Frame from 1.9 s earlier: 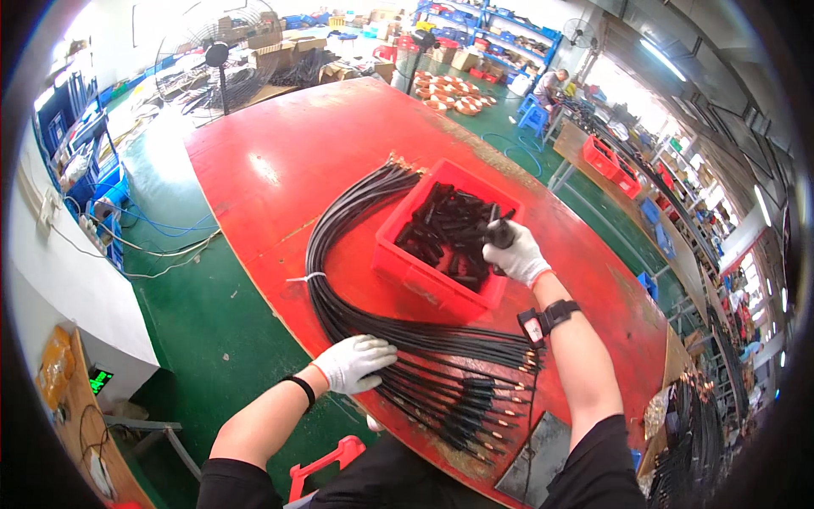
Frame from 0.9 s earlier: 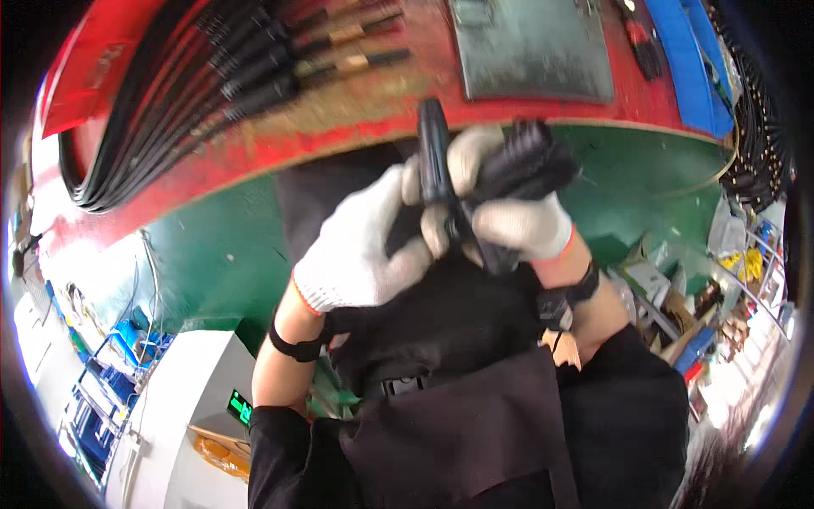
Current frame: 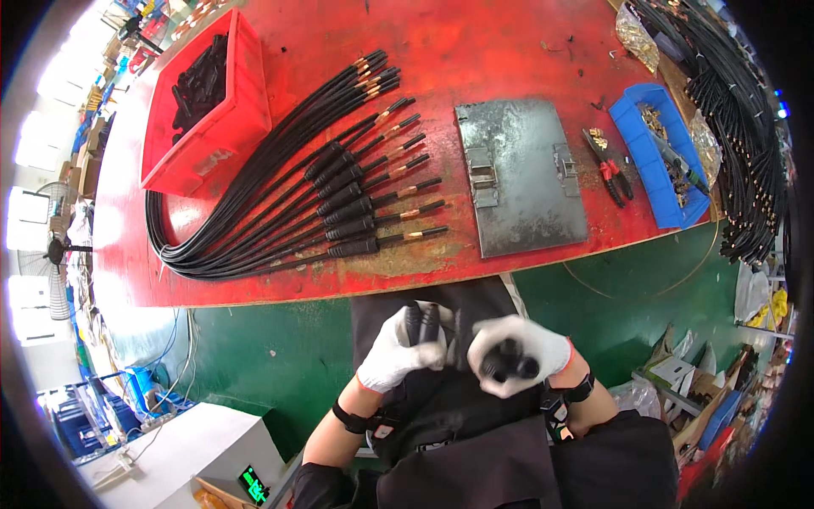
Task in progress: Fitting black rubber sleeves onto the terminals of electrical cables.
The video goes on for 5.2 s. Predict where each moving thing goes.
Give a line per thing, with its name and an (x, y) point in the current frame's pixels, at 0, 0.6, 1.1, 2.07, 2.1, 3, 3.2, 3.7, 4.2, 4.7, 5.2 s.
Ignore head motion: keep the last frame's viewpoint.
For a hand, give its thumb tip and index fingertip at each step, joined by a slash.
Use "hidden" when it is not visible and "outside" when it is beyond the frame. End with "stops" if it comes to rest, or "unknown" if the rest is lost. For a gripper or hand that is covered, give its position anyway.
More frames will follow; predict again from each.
bunch of black rubber sleeves: (471, 346) (471, 318) (461, 318) (438, 322) (438, 322) (415, 314) (406, 308) (412, 305) (407, 305) (373, 330) (359, 342)
single black rubber sleeve: hidden hidden hidden (500, 286) (504, 286) (351, 231) (130, 102) hidden hidden hidden hidden
left hand: (445, 354)/(445, 319) (453, 347)/(466, 323) (461, 345)/(458, 310) (424, 334)/(453, 297) (418, 333)/(450, 300) (399, 335)/(432, 283) (393, 330)/(424, 277) (397, 332)/(432, 278) (388, 328)/(418, 280) (371, 372)/(401, 318) (345, 372)/(380, 323)
right hand: (488, 386)/(478, 370) (479, 306)/(482, 286) (456, 326)/(468, 296) (473, 304)/(474, 273) (478, 299)/(480, 273) (328, 261)/(311, 223) (147, 116)/(148, 29) (671, 285)/(686, 257) (709, 202)/(718, 175) unknown

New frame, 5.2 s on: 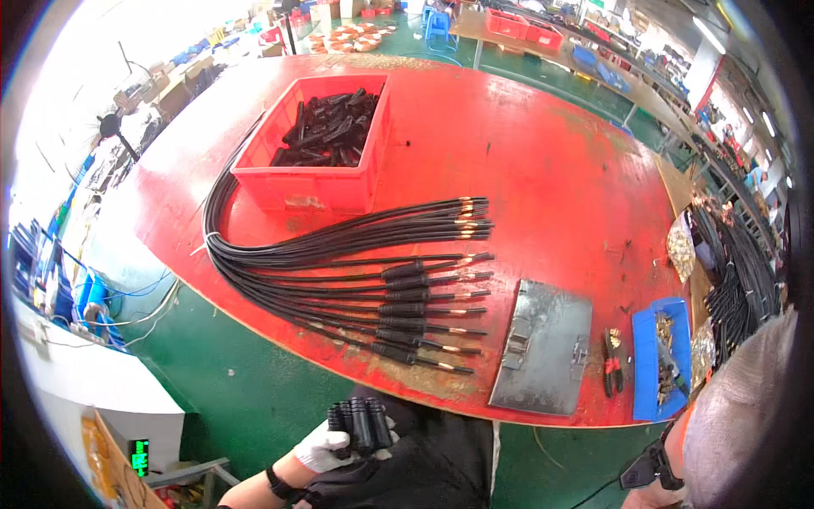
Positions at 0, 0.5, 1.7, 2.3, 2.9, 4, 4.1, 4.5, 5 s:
bunch of black rubber sleeves: (361, 424) (466, 418) (516, 398) (537, 424) (523, 431) (541, 369) (550, 363) (552, 353) (553, 354)
bundle of black cables with copper terminals: (324, 255) (324, 255) (324, 255) (345, 252) (346, 255) (351, 299) (359, 297) (364, 294) (370, 290)
left hand: (342, 441)/(382, 417) (461, 436)/(481, 405) (529, 411)/(534, 363) (370, 264)/(369, 237) (364, 274)/(375, 245) (421, 329)/(417, 319) (433, 325)/(426, 321) (435, 312)/(427, 316) (448, 301)/(426, 309)
right hand: (543, 339)/(552, 311) (489, 419)/(503, 393) (543, 383)/(520, 371) (571, 406)/(552, 404) (557, 414)/(538, 409) (584, 353)/(560, 341) (596, 350)/(573, 334) (599, 343)/(581, 326) (600, 347)/(583, 328)

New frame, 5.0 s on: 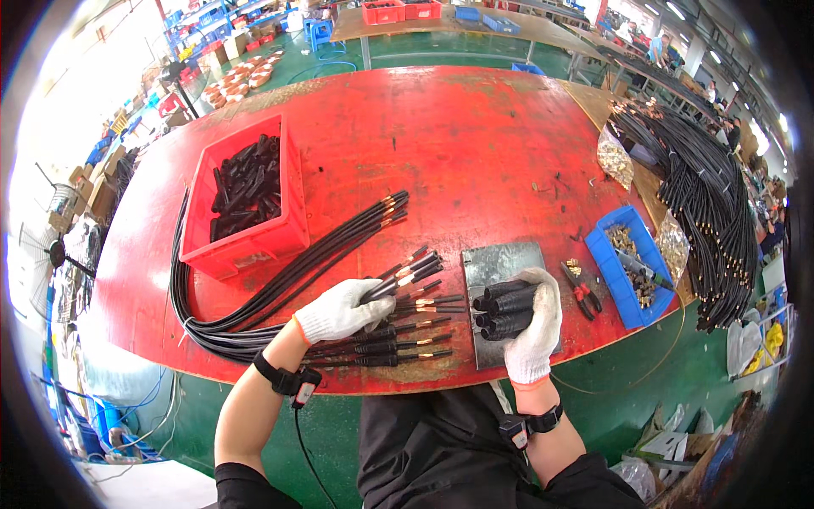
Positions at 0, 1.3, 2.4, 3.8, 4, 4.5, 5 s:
bunch of black rubber sleeves: (504, 309) (521, 316) (494, 293) (488, 307) (479, 301) (436, 319) (424, 281)
bundle of black cables with copper terminals: (331, 317) (294, 302) (314, 323) (321, 321) (317, 326) (318, 322) (293, 319)
left hand: (394, 302)/(380, 315) (316, 297)/(307, 286) (374, 324)/(360, 309) (378, 324)/(371, 318) (378, 333)/(372, 329) (376, 327)/(372, 321) (328, 311)/(316, 308)
right hand: (544, 288)/(522, 277) (555, 297)/(534, 290) (531, 269)/(508, 263) (512, 287)/(506, 272) (499, 280)/(491, 267) (449, 311)/(451, 288) (423, 270)/(425, 246)

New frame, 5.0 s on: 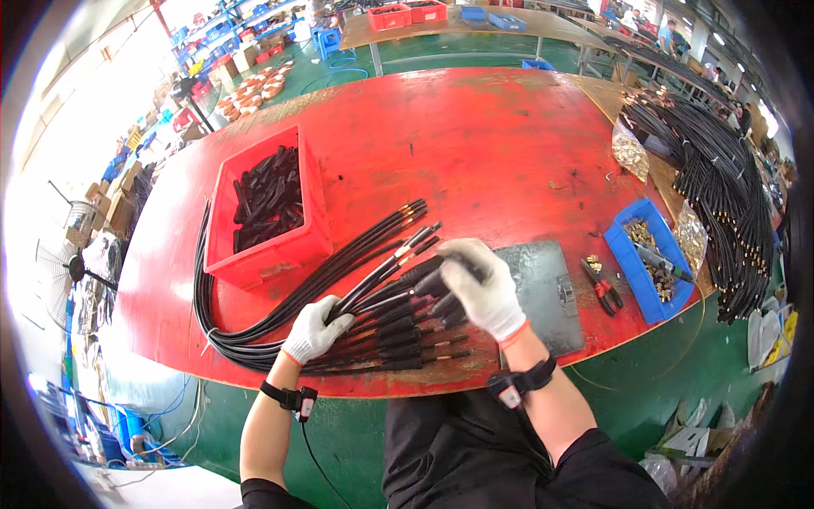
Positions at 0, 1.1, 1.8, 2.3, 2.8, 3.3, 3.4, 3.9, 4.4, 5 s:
bunch of black rubber sleeves: (445, 285) (413, 290) (464, 292) (489, 290) (500, 283) (484, 281) (475, 282) (453, 285) (455, 282) (457, 291)
bundle of black cables with copper terminals: (318, 327) (315, 313) (321, 305) (334, 328) (335, 329) (335, 333) stops
left hand: (352, 318)/(341, 315) (343, 298)/(337, 294) (348, 281)/(339, 275) (383, 312)/(378, 326) (388, 315)/(382, 333) (395, 322)/(381, 337) (393, 324)/(380, 339) (388, 323)/(383, 340) (391, 330)/(386, 350) (396, 327)/(384, 357)
right hand: (443, 275)/(444, 251) (405, 284)/(413, 261) (472, 268)/(459, 274) (499, 255)/(497, 249) (524, 259)/(530, 249) (495, 264)/(502, 253) (485, 266)/(491, 256) (466, 264)/(468, 255) (485, 239)/(469, 237) (474, 259)/(474, 254)

